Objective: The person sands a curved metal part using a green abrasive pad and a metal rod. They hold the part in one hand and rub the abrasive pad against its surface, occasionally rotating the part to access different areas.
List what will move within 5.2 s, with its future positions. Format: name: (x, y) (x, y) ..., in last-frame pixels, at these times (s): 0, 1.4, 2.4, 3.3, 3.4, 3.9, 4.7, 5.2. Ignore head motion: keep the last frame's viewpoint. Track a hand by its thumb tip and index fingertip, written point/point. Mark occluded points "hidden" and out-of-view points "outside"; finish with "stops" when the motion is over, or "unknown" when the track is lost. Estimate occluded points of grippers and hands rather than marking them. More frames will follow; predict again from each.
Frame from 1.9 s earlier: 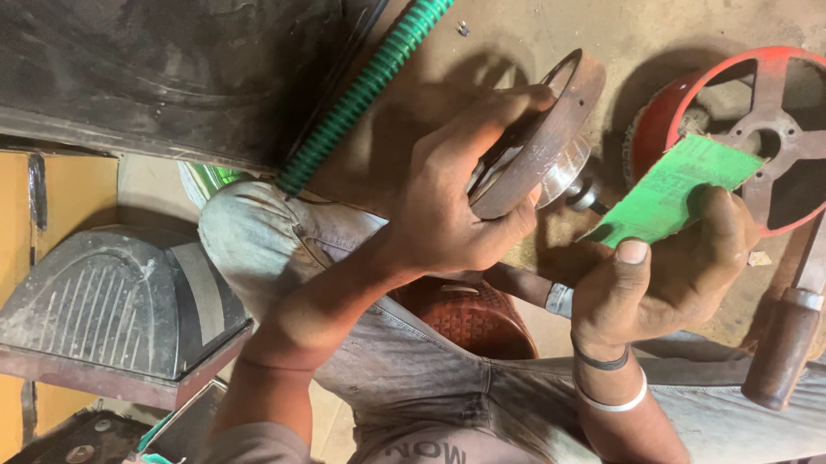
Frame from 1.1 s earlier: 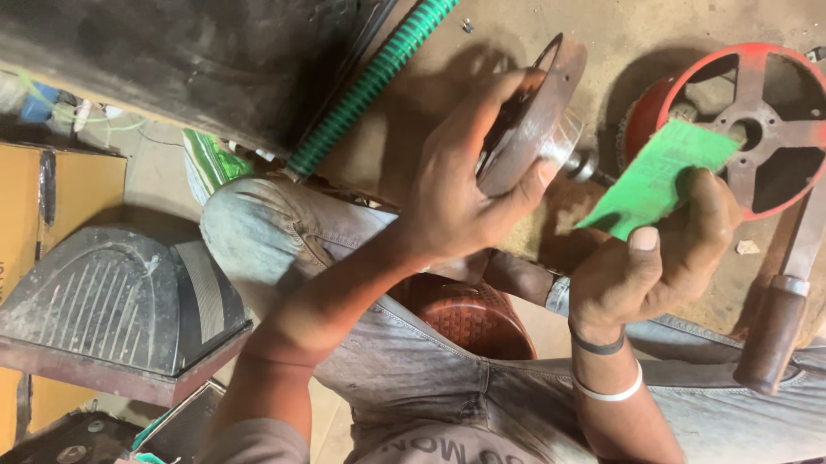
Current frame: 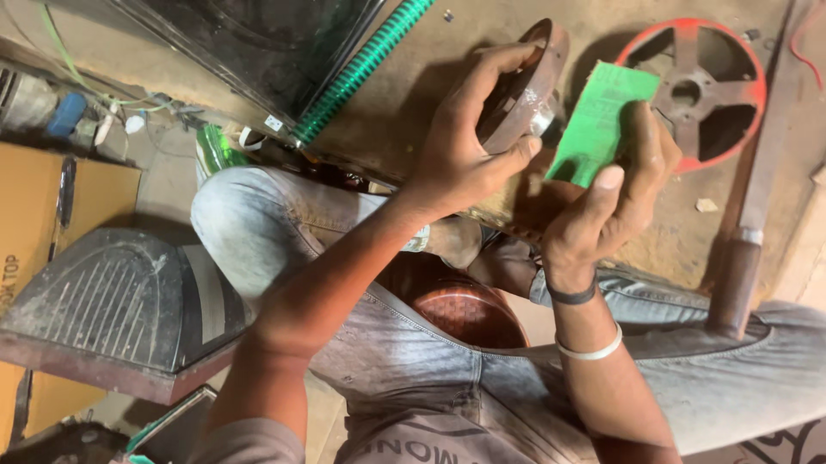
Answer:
rusty round metal motor cover: (523, 88) (512, 94) (495, 88) (478, 83) (480, 84) (487, 86) (511, 92) (462, 73)
green sandpaper piece: (601, 124) (581, 158) (553, 123) (521, 113) (522, 115) (531, 126) (548, 115) (506, 97)
steel rotor shaft with bearing: (549, 129) hidden hidden (564, 149) (564, 150) hidden hidden (550, 137)
left hand: (535, 145)/(532, 60) (539, 143)/(492, 56) (514, 127)/(486, 70) (489, 113)/(473, 68) (492, 114)/(474, 71) (497, 115)/(480, 69) (521, 134)/(498, 76) (481, 104)/(469, 60)
right hand: (612, 166)/(643, 100) (632, 195)/(598, 160) (540, 183)/(558, 136) (595, 141)/(564, 177) (591, 141)/(565, 172) (496, 191)/(539, 144) (500, 158)/(563, 95) (580, 146)/(564, 149)

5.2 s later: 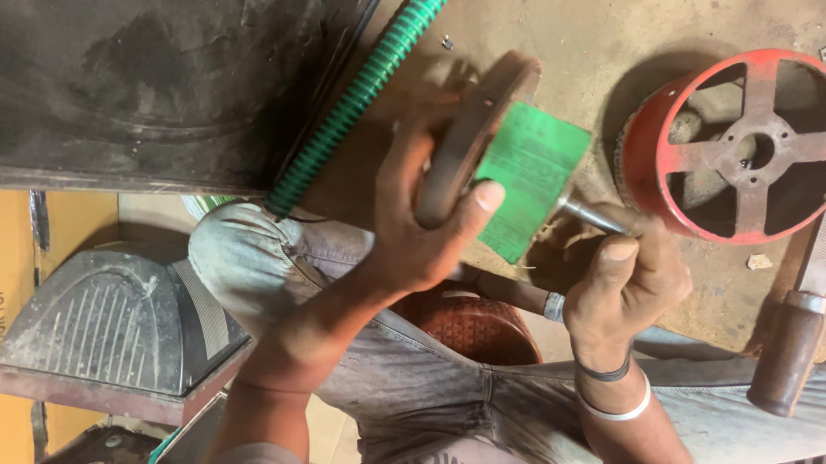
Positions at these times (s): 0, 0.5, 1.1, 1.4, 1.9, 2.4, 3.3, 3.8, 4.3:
rusty round metal motor cover: (475, 139) (492, 149) (508, 160) (509, 162) (480, 144) (486, 145) (502, 143) stops
green sandpaper piece: (532, 178) (545, 189) (564, 193) (554, 198) (523, 182) (530, 183) (546, 184) (536, 181) (538, 184)
left hand: (497, 188)/(485, 118) (502, 202)/(488, 136) (519, 205)/(500, 138) (518, 210)/(499, 145) (498, 190)/(481, 132) (501, 191)/(485, 135) (512, 186)/(496, 122) (508, 182)/(489, 120) (513, 184)/(496, 107)
right hand: (622, 243)/(597, 217) (618, 229)/(588, 254) (512, 254)/(590, 214) (501, 265)/(570, 204) (615, 230)/(582, 227) (587, 234)/(611, 206) (510, 289)/(579, 212) (502, 266)/(547, 206) (511, 273)/(547, 210)

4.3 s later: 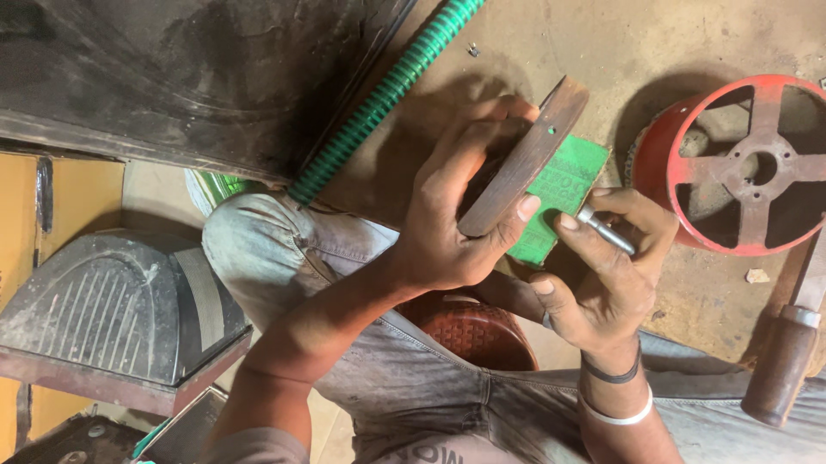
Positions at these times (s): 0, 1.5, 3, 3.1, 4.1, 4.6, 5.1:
rusty round metal motor cover: (524, 157) (546, 173) (542, 184) (513, 170) hidden hidden hidden
green sandpaper piece: (558, 196) (580, 204) (584, 197) (564, 182) hidden hidden (473, 143)
steel rotor shaft with bearing: (596, 223) hidden (611, 231) (599, 222) hidden hidden (551, 210)
left hand: (536, 195)/(524, 122) (560, 227)/(540, 154) (537, 251)/(543, 171) (522, 226)/(521, 161) unknown
right hand: (527, 281)/(563, 222) (513, 289)/(591, 199) (573, 281)/(644, 199) (618, 263)/(639, 206) (565, 256)/(573, 231) (559, 237)/(571, 198) (577, 264)/(595, 231)

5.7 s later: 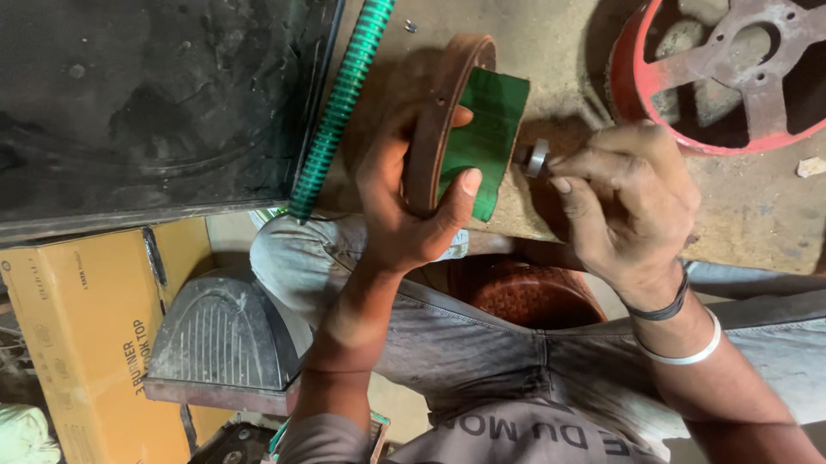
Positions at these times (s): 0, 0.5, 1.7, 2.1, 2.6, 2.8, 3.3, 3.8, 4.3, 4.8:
rusty round metal motor cover: (447, 124) (446, 121) (470, 137) (470, 132) (456, 126) (463, 137) (467, 142) (456, 131) (452, 127) (455, 145)
green sandpaper piece: (484, 142) (486, 137) (517, 152) (518, 149) (507, 141) (512, 150) (515, 156) (503, 145) (500, 140) (502, 163)
steel rotor shaft with bearing: (546, 160) (550, 158) (567, 185) (576, 182) (567, 175) (568, 183) (566, 189) (565, 181) (569, 175) (565, 188)
left hand: (477, 170)/(459, 114) (469, 177)/(454, 124) (491, 187)/(468, 114) (486, 189)/(466, 125) (478, 183)/(464, 126) (485, 186)/(467, 122) (484, 188)/(466, 119) (471, 185)/(460, 127) (471, 179)/(452, 121) (476, 191)/(455, 115)
right hand: (565, 174)/(585, 165) (574, 169)/(579, 185) (521, 191)/(569, 155) (609, 175)/(604, 201) (584, 187)/(591, 186) (600, 179)/(598, 209) (590, 174)/(591, 207) (549, 189)/(602, 166) (550, 178)/(589, 172) (583, 174)/(585, 211)

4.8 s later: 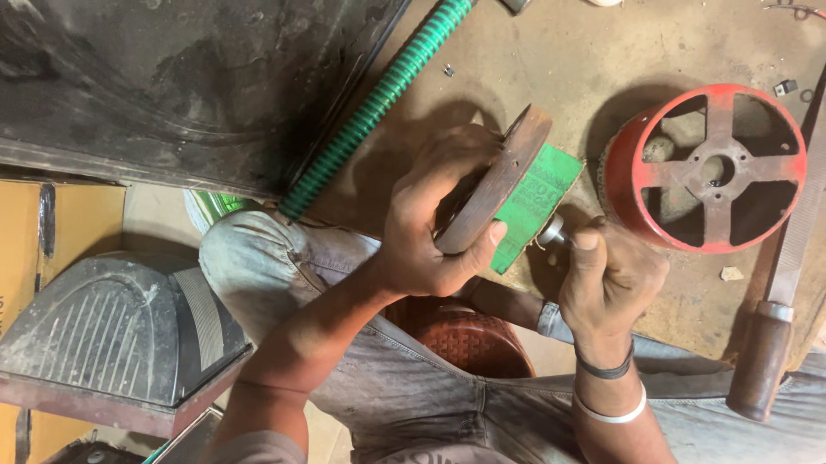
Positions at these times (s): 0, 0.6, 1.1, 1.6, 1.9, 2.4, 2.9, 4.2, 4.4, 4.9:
rusty round metal motor cover: (494, 179) (479, 162) (481, 167) (488, 181) (479, 169) (483, 171) (490, 170) (476, 158) (486, 170) (507, 175)
green sandpaper piece: (534, 204) (518, 183) (521, 188) (528, 200) (517, 190) (524, 192) (532, 190) (515, 179) (527, 191) (549, 194)
left hand: (504, 224)/(501, 153) (485, 210)/(483, 160) (488, 213)/(487, 163) (499, 223)/(494, 157) (490, 215)/(492, 154) (491, 219)/(488, 168) (502, 215)/(500, 154) (482, 207)/(481, 158) (497, 216)/(495, 152) (528, 243)/(497, 141)
right hand: (581, 225)/(567, 256) (554, 234)/(582, 216) (567, 234)/(582, 231) (596, 228)/(576, 262) (567, 233)/(580, 240) (543, 236)/(582, 223) (553, 227)/(577, 226) (545, 235)/(598, 216) (507, 268)/(561, 223) (524, 246)/(567, 206)

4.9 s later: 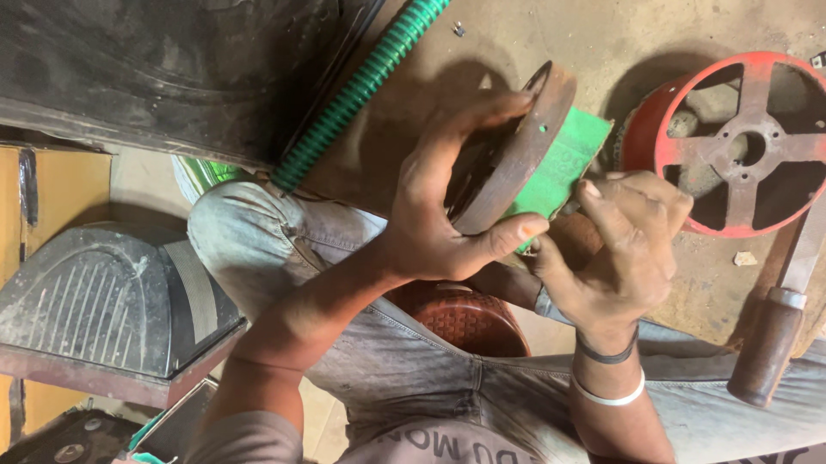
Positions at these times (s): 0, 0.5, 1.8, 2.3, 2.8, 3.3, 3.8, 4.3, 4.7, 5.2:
rusty round metal motor cover: (514, 150) (527, 159) (527, 164) (537, 169) (541, 168) (538, 167) (537, 169) stops
green sandpaper piece: (561, 170) (591, 212) (613, 280) (627, 295) (622, 264) (608, 269) (676, 244) (587, 214) (605, 230) (590, 239)
left hand: (536, 226)/(503, 110) (552, 271)/(530, 121) (512, 220)/(534, 129) (522, 226)/(550, 142) (526, 225)/(561, 139) (520, 230)/(542, 147) (520, 218)/(540, 152) (530, 223)/(553, 155) (528, 221)/(549, 148) (524, 226)/(550, 161)
right hand: (532, 227)/(581, 184) (615, 220)/(632, 221) (550, 225)/(591, 248) (565, 237)/(622, 247) (614, 257)/(627, 229) (606, 270)/(610, 232) (682, 275)/(728, 271) (578, 219)/(598, 204) (597, 243)/(591, 216) (574, 250)/(570, 221)

